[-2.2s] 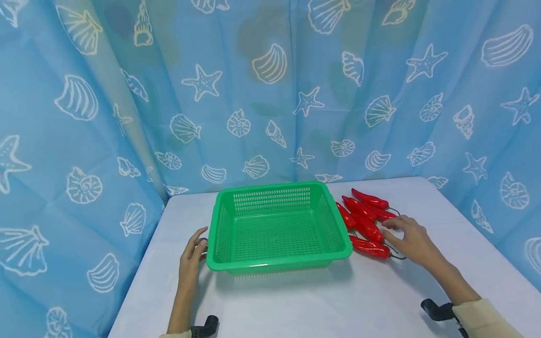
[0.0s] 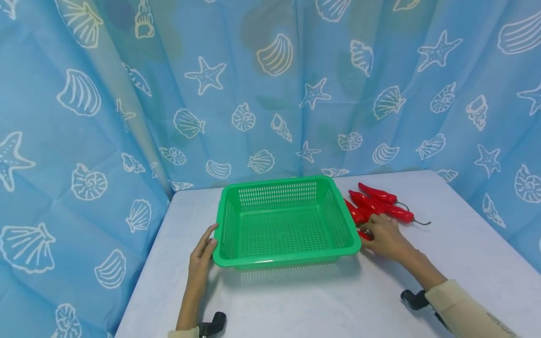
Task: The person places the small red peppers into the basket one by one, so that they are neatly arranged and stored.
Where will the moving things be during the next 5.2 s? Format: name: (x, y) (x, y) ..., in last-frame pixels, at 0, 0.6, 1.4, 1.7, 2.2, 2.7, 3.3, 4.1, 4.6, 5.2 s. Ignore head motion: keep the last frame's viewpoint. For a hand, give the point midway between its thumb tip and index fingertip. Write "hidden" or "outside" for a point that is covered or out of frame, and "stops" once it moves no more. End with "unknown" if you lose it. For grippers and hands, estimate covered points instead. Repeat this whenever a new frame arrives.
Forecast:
small red pepper: (368, 238) (378, 249) (383, 243) (385, 238) (388, 230) (378, 222) (363, 216) (340, 212) (327, 212) (316, 210)
right hand: (360, 236) (363, 232) (373, 223) (377, 219) (378, 210) (370, 203) (357, 197) (335, 195) (321, 194) (311, 192)

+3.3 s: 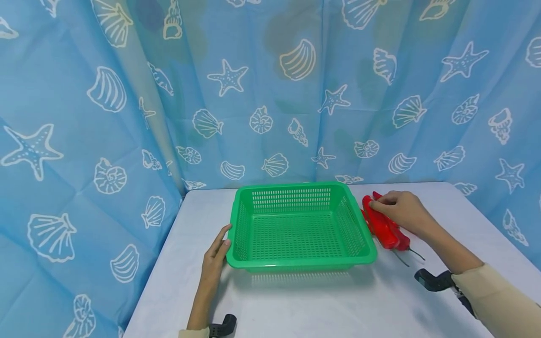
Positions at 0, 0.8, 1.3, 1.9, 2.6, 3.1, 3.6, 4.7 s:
small red pepper: (380, 224) (355, 219) (342, 218) (331, 216) (311, 214) (300, 216) (290, 217) (273, 223)
right hand: (374, 205) (351, 201) (337, 199) (327, 198) (309, 196) (297, 199) (288, 200) (276, 209)

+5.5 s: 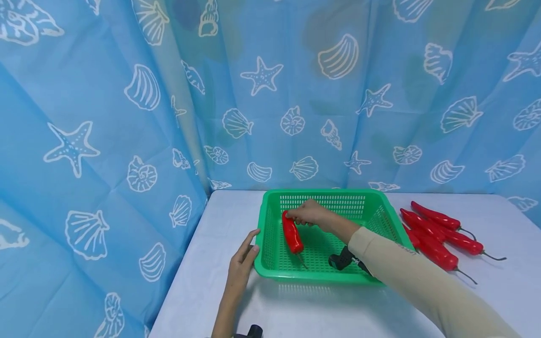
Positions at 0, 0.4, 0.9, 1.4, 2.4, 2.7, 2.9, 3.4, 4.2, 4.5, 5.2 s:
small red pepper: (292, 233) (288, 238) (285, 239) stops
right hand: (295, 218) (292, 222) (289, 224) (290, 227) (306, 217) (312, 217) (321, 211) (344, 212) (391, 202) (405, 202) (417, 202)

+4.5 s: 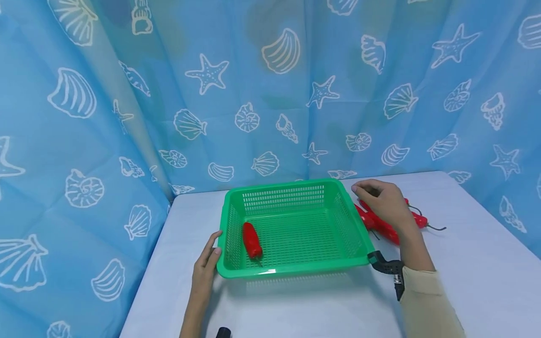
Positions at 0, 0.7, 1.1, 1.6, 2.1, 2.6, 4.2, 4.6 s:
small red pepper: (365, 219) (365, 219) (365, 219) (365, 219) (365, 219) (367, 222) (369, 230) (369, 227)
right hand: (356, 188) (367, 187) (364, 191) (356, 197) (351, 200) (352, 208) (350, 214) (358, 209)

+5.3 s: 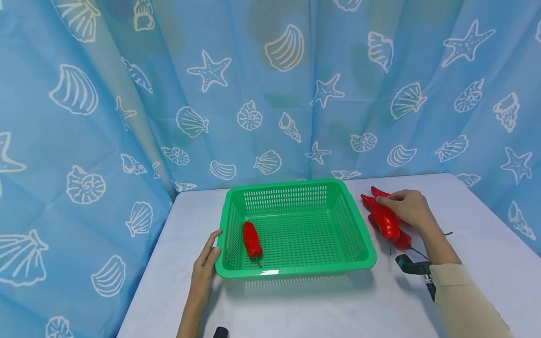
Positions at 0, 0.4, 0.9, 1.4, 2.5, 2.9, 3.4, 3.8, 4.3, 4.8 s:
small red pepper: (384, 219) (387, 212) (376, 208) (362, 208) (327, 212) (318, 214) (309, 218) (299, 219) (289, 221) (280, 225)
right hand: (384, 201) (385, 195) (375, 190) (357, 191) (321, 194) (313, 199) (303, 202) (294, 204) (285, 208) (281, 211)

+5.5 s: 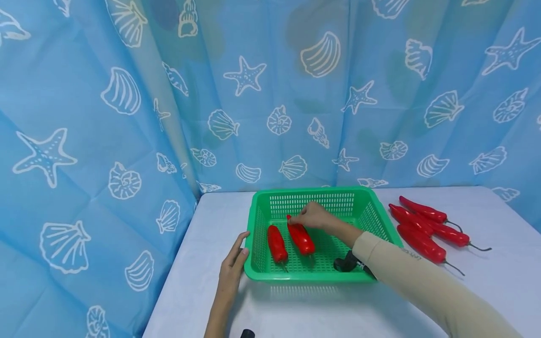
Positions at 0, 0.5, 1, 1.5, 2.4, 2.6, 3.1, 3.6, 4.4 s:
right hand: (300, 222) (297, 221) (297, 223) (297, 224) (308, 209) (316, 209) (345, 206) (377, 205) (408, 214)

